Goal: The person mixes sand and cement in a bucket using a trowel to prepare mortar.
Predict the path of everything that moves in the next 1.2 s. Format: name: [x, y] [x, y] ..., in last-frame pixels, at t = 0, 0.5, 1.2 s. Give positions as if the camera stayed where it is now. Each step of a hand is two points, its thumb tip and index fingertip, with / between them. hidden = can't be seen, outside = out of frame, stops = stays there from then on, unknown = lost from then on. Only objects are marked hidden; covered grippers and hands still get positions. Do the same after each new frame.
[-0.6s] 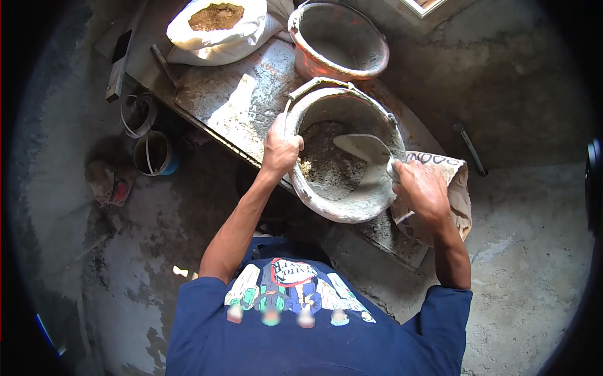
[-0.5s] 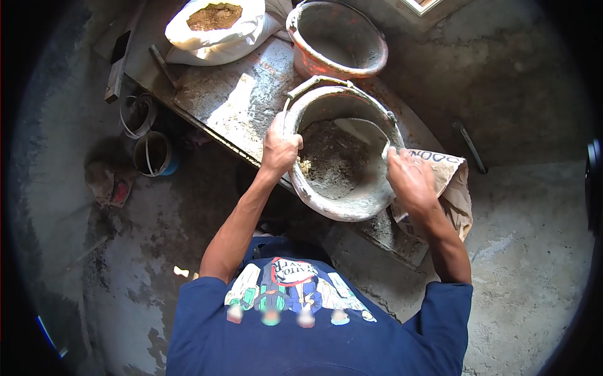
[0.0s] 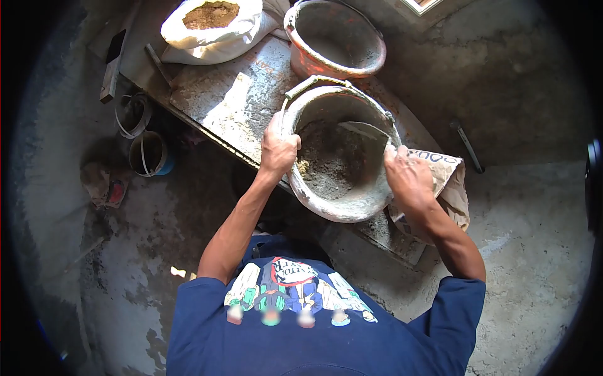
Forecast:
metal trowel: [370, 135] [364, 130] [360, 147]
right hand: [395, 166]/[396, 160] [398, 161]/[394, 149] [373, 176]/[378, 182]

